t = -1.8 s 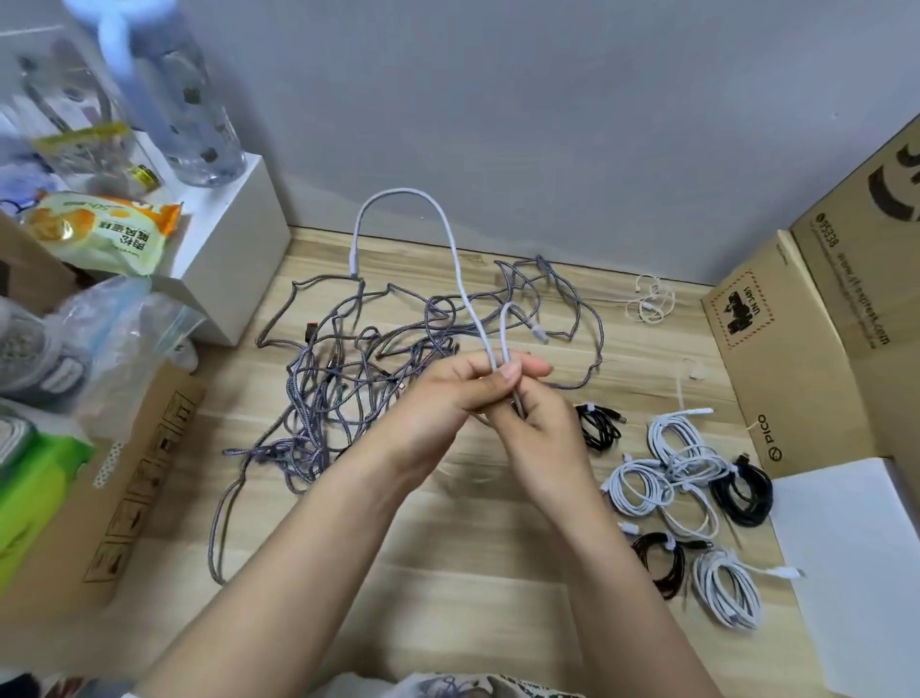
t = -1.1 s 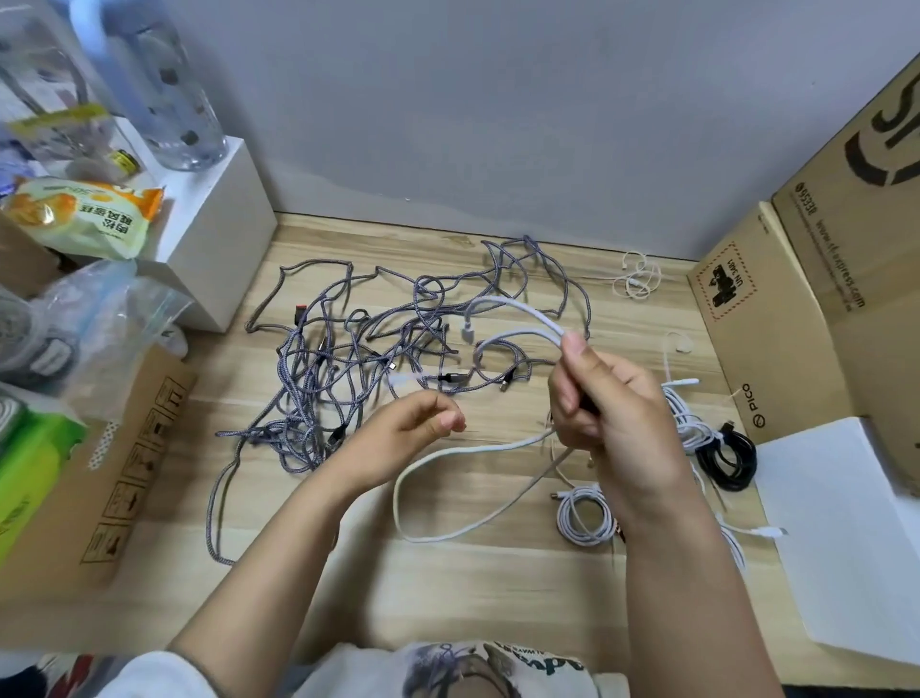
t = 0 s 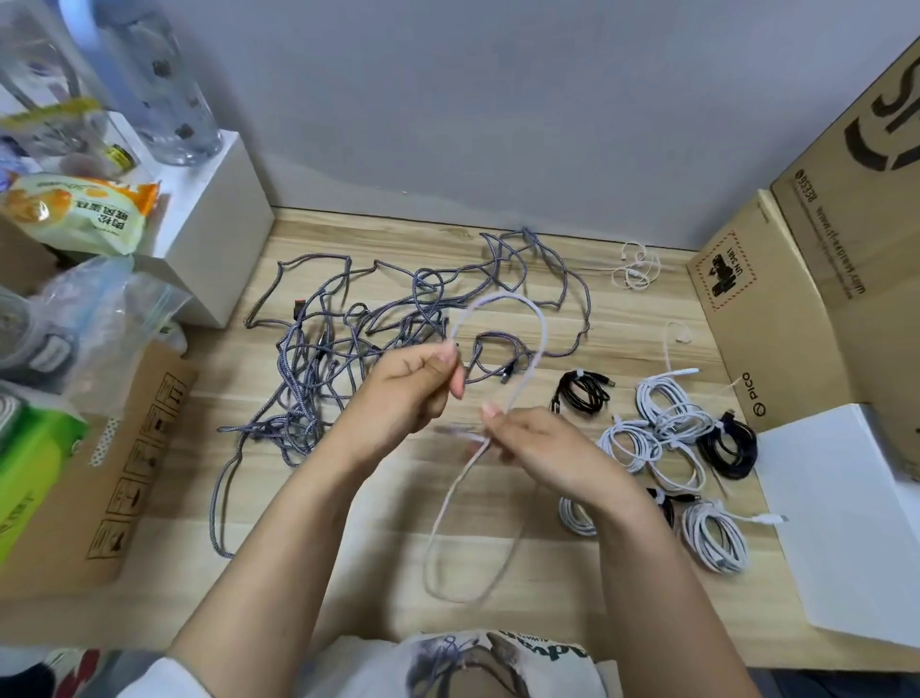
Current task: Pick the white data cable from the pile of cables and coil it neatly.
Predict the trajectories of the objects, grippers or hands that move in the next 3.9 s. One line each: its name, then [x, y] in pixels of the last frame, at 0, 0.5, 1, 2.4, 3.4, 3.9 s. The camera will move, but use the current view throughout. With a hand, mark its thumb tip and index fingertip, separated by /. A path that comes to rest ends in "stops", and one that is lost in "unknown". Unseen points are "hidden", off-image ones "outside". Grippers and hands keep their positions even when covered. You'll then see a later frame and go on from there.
white data cable: [515, 396] [499, 483] [498, 435] [496, 376] [482, 376] [553, 377]
left hand: [454, 341]/[458, 390] [493, 404]/[468, 450] [515, 357]/[474, 399] [509, 343]/[492, 416] [498, 310]/[478, 234] [528, 358]/[523, 436]
right hand: [472, 399]/[479, 468] [468, 395]/[462, 325] [505, 343]/[513, 356] [513, 347]/[510, 334] [476, 386]/[476, 403] [514, 374]/[525, 392]

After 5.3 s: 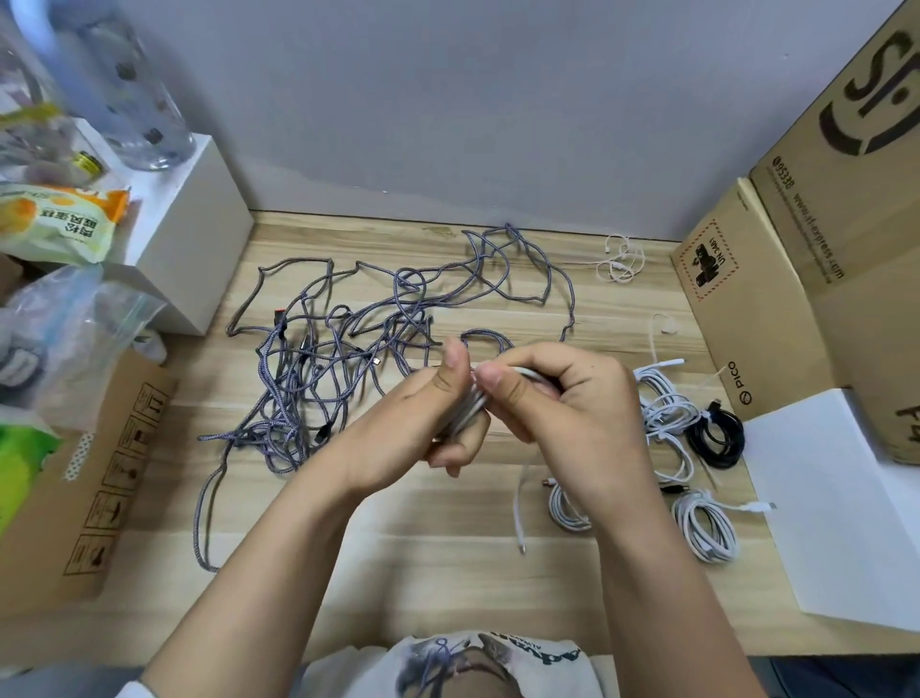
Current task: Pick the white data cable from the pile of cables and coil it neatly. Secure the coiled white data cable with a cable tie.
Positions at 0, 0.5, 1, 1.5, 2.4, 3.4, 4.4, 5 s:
white data cable: [469, 403] [407, 284] [468, 371] [442, 353] [489, 420] [519, 372] [521, 334] [499, 339]
translucent white cable tie: [658, 322] [658, 322] [658, 322] [658, 322] [658, 322] [658, 322] hidden [565, 270]
left hand: [471, 328]/[504, 450] [445, 287]/[484, 288] [496, 367]/[486, 421] [438, 312]/[471, 357] [510, 338]/[491, 442] [522, 316]/[494, 407] [506, 306]/[498, 341] [478, 296]/[471, 350]
right hand: [469, 365]/[475, 387] [478, 365]/[456, 385] [451, 410]/[449, 442] [483, 367]/[471, 391] [434, 431]/[455, 436] [470, 368]/[489, 408] [611, 327]/[635, 322] [584, 260]/[584, 241]

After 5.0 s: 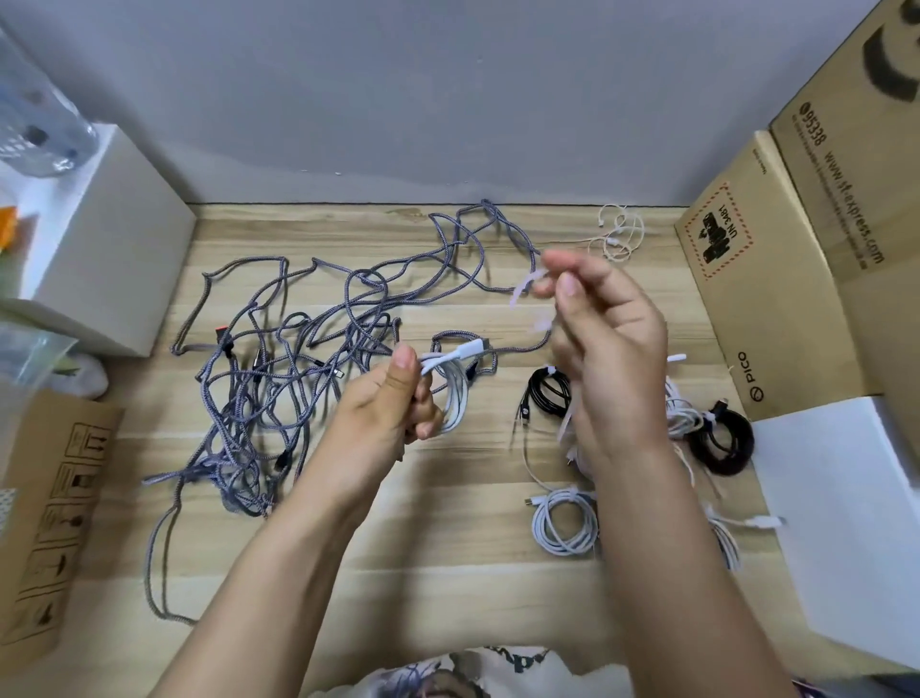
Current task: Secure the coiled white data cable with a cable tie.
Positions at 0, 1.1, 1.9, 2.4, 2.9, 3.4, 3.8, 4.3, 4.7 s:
white data cable: [446, 381] [405, 404] [416, 413] [431, 409] [404, 392] [409, 408] [398, 404] [400, 408] [403, 412]
translucent white cable tie: [529, 285] [480, 385] [399, 383] [406, 383] [485, 552] [414, 377] [423, 427] [422, 415] [420, 409]
left hand: [415, 331]/[412, 396] [450, 427]/[416, 435] [421, 413]/[412, 455] [419, 403]/[431, 425] [380, 388]/[380, 430] [421, 396]/[411, 443] [410, 393]/[406, 421] [412, 395]/[413, 425] [420, 405]/[404, 445]
right hand: [547, 278]/[542, 258] [454, 405]/[461, 470] [431, 423]/[421, 496] [410, 426]/[417, 498] [390, 483]/[365, 479] [399, 484]/[397, 570] [430, 472]/[433, 584] [430, 452]/[430, 570] [429, 448]/[429, 564]

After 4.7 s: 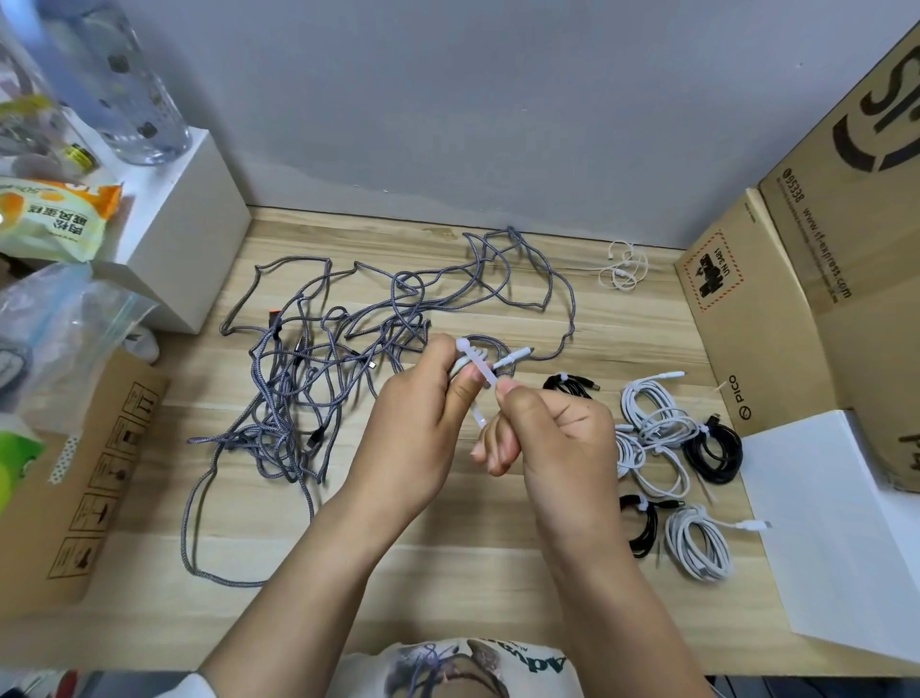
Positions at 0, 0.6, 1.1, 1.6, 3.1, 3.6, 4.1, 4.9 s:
white data cable: [470, 366] [481, 396] [511, 465] hidden [498, 382] [494, 408] [492, 418] [470, 471]
translucent white cable tie: [482, 367] [484, 400] [521, 401] [451, 379] [448, 428] [549, 406] [529, 457] [504, 525]
left hand: [483, 362]/[471, 390] [482, 385]/[472, 400] [510, 425]/[495, 463] [490, 399]/[472, 424] [479, 379]/[477, 391] [538, 429]/[503, 407] [543, 443]/[493, 425] [525, 495]/[507, 454]
right hand: [502, 384]/[504, 465] [493, 372]/[489, 390] [521, 329]/[537, 357] [429, 395]/[442, 420] [448, 431]/[459, 451] [564, 422]/[582, 444] [521, 440]/[549, 463] [473, 455]/[476, 459]

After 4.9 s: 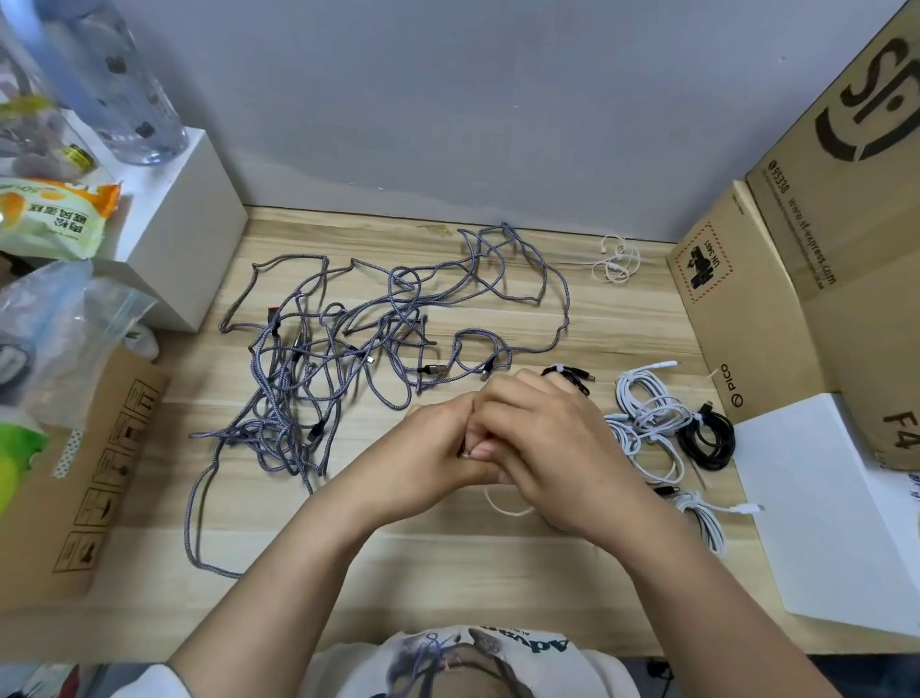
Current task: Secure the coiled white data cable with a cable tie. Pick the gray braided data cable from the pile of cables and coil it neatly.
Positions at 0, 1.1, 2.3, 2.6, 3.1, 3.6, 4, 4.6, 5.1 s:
white data cable: [469, 453] [500, 496] [533, 442] [532, 437] [526, 437] [519, 436] stops
translucent white cable tie: [503, 507] [476, 447] [540, 425] [540, 422] [468, 452] stops
gray braided data cable: [276, 394] [276, 394] [276, 394] [276, 394] [276, 394] [284, 406] [294, 335] [422, 300] [437, 315]
tangled pile of gray cables: [361, 328] [361, 328] [361, 328] [361, 328] [361, 328] [361, 328] [370, 293] [368, 314] [368, 314]
left hand: [523, 476]/[505, 437] [507, 512]/[504, 496] [514, 448]/[527, 423] [519, 445]/[522, 406] [367, 446]/[373, 416] [294, 464]/[291, 411] [314, 342]/[298, 284] [272, 335]/[279, 303] [337, 346]/[364, 400]
right hand: [472, 438]/[475, 442] [473, 423]/[460, 403] [538, 432]/[539, 427] [542, 427]/[550, 415] [474, 398]/[474, 381] [442, 371]/[435, 360] [417, 334]/[414, 307] [499, 310]/[476, 299] [504, 304]/[475, 304]

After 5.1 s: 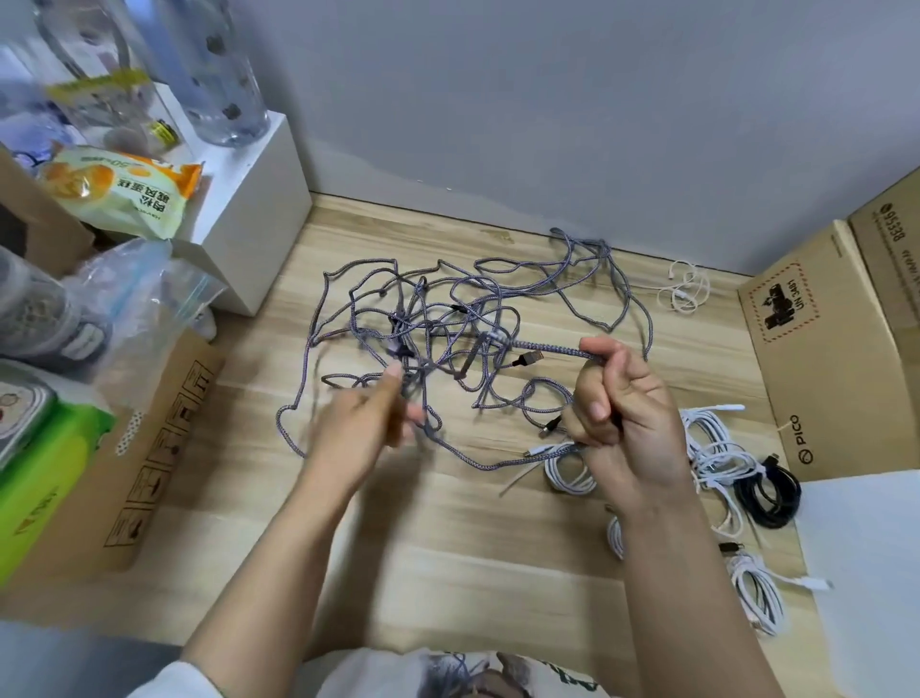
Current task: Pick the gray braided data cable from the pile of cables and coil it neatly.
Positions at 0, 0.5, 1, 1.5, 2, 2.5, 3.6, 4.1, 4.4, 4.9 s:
gray braided data cable: [525, 345] [439, 433] [494, 452] [534, 422] [533, 355] [497, 393] [434, 407] [451, 408] [467, 407] [506, 404]
left hand: [406, 358]/[425, 416] [468, 392]/[486, 413] [437, 463]/[426, 478] [527, 406]/[501, 468] [429, 387]/[416, 418] [482, 335]/[486, 345] [464, 377]/[499, 375] [377, 335]/[373, 344] [391, 372]/[412, 342] [476, 385]/[514, 369]
right hand: [610, 349]/[577, 344] [495, 427]/[480, 405] [593, 379]/[573, 397] [471, 430]/[485, 403] [616, 366]/[627, 393] [458, 393]/[459, 436] [446, 418]/[439, 423] [472, 424]/[528, 484] [477, 402]/[504, 425] [488, 378]/[481, 400]

